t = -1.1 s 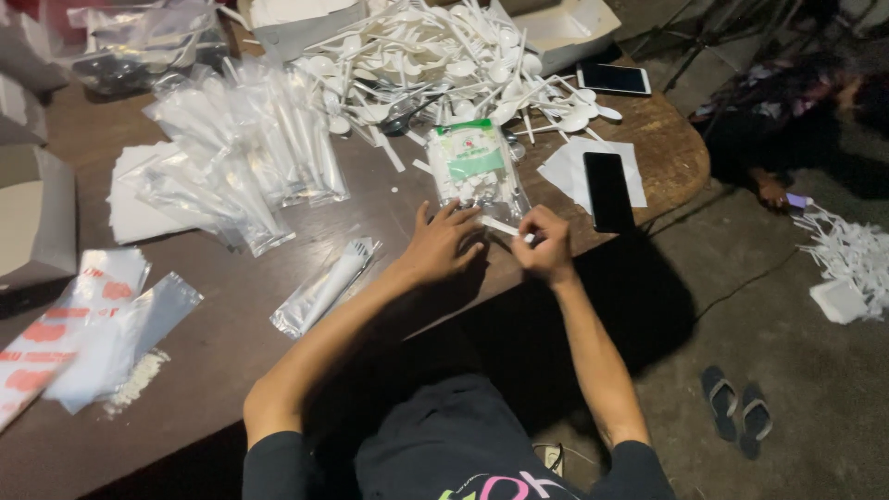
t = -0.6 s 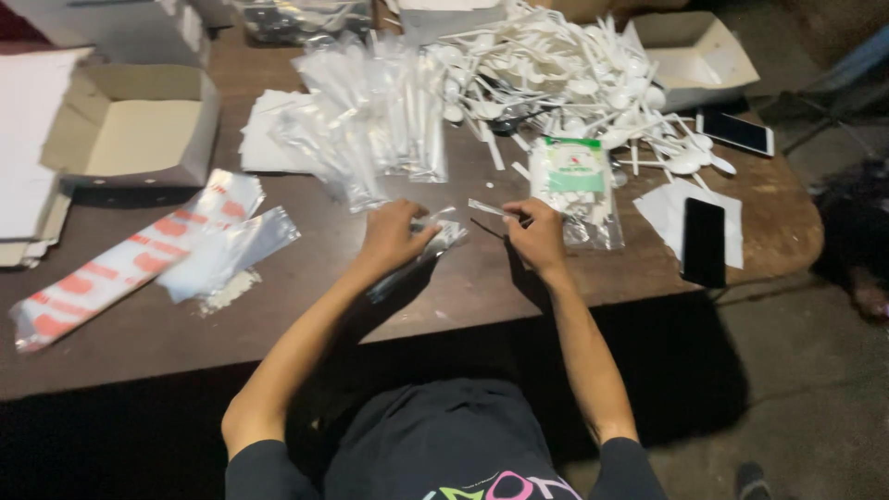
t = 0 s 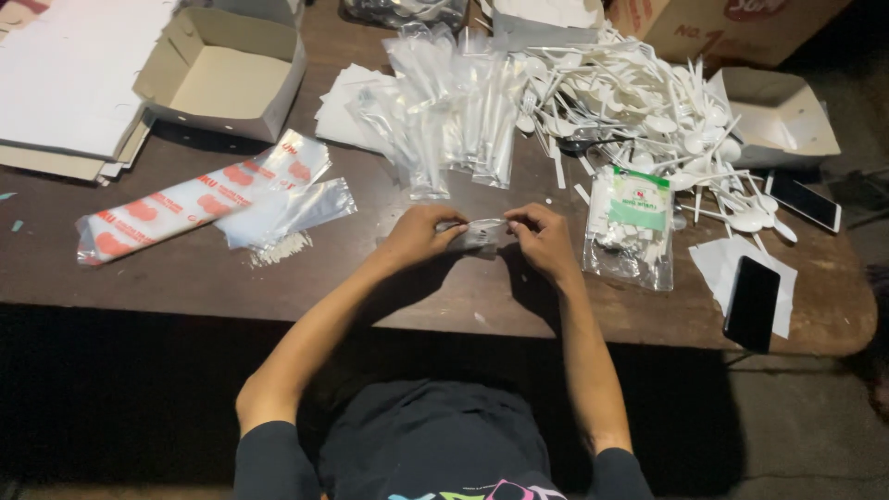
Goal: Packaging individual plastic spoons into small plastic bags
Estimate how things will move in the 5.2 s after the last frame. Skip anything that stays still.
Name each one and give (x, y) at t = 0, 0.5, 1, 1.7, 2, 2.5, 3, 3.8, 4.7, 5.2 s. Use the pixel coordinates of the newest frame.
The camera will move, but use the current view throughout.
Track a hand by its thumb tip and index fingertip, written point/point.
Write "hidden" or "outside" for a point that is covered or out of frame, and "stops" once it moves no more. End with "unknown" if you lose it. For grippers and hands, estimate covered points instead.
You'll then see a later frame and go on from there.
clear plastic bag with white cutlery: (447, 246) (439, 255) (436, 257) (446, 233) (447, 229) (450, 247) (448, 259) (440, 237) (462, 218) (461, 216)
left hand: (464, 229)/(467, 222) (462, 229)/(471, 213) (468, 227)/(474, 211) (459, 194)/(461, 175) (452, 197)/(453, 188) (454, 210)/(449, 193) (451, 230)/(442, 204) (455, 192)/(449, 177) (468, 188)/(439, 130) (477, 159)/(497, 168)
right hand: (512, 223)/(504, 216) (482, 223)/(488, 214) (477, 224)/(484, 221) (481, 188)/(485, 191) (476, 181)/(484, 165) (461, 201)/(467, 176) (458, 220)/(467, 191) (451, 218)/(450, 196) (464, 219)/(461, 192) (470, 223)/(471, 207)

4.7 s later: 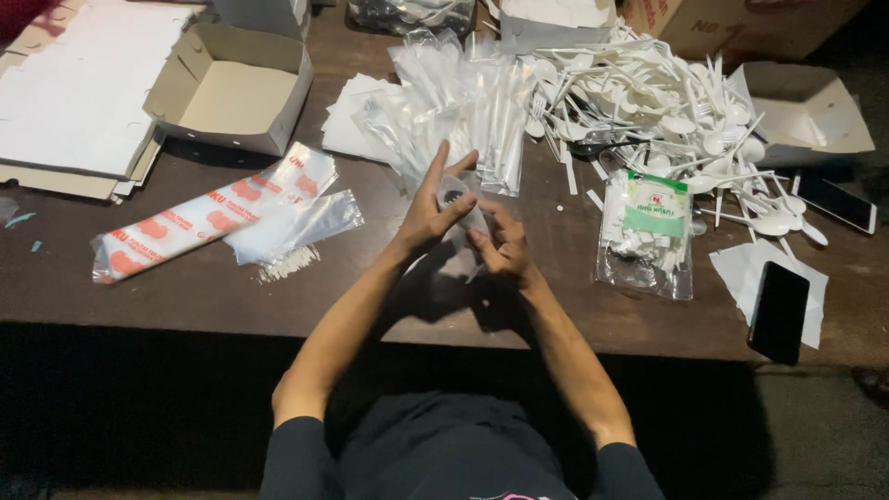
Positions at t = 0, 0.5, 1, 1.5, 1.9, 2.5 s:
left hand: (474, 200)/(444, 140) (481, 172)/(503, 180) (471, 171)/(489, 186) (473, 174)/(486, 199) stops
right hand: (471, 230)/(467, 203) (478, 233)/(479, 217) (453, 243)/(472, 225) (459, 227)/(464, 229) (454, 230)/(461, 222) (482, 214)/(474, 227)

